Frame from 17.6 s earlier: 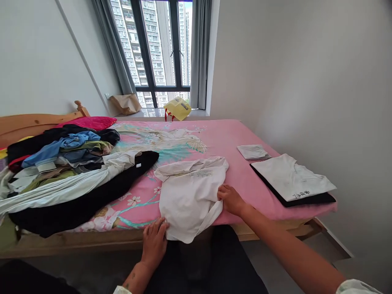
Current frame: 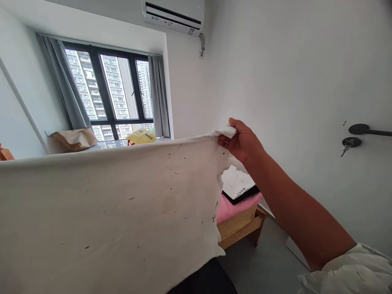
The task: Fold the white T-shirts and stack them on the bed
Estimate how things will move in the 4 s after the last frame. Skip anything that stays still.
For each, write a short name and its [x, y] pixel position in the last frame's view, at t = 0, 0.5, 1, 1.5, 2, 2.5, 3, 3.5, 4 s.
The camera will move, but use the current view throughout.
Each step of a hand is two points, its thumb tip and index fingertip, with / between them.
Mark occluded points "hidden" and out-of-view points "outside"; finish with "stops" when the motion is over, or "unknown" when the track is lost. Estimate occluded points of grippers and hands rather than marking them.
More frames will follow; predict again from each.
white T-shirt with blue logo and green print: [116, 216] [170, 210] [162, 168] [166, 214] [167, 215] [167, 209] [172, 196] [174, 194] [175, 196]
right hand: [229, 120]/[230, 127] [216, 138]/[220, 140] [214, 161]/[217, 162] [216, 219]/[218, 222] [218, 210]/[219, 211] [220, 216]/[224, 210] [221, 210]/[221, 210] [229, 226]/[231, 226] [232, 226]/[232, 224]

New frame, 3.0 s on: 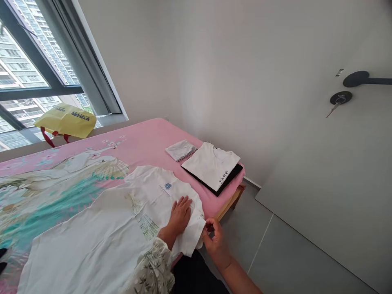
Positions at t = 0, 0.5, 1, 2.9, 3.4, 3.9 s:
white T-shirt with blue logo and green print: [116, 237] [121, 229] [125, 231] [126, 257] [122, 234] [109, 233]
left hand: [187, 208]/[191, 200] [190, 209]/[193, 199] [193, 210]/[189, 196] [22, 282]/[26, 281] [37, 248]/[29, 247] [33, 251]/[39, 242]
right hand: [203, 228]/[204, 225] [216, 243]/[218, 242] [219, 239]/[219, 233] [189, 211]/[192, 199] [158, 186]/[163, 189] [135, 174]/[138, 172]

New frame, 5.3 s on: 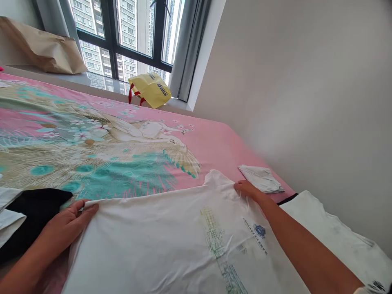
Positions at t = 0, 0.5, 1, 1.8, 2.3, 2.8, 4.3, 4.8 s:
white T-shirt with blue logo and green print: [187, 249] [183, 248] [187, 257] [201, 289] outside outside [199, 260] [193, 263]
right hand: [236, 185]/[236, 186] [242, 186]/[244, 193] [239, 191]/[240, 188] [191, 234]/[187, 212] [191, 230]/[192, 209] [239, 275]/[232, 240] [227, 211]/[224, 196] [233, 197]/[234, 186]

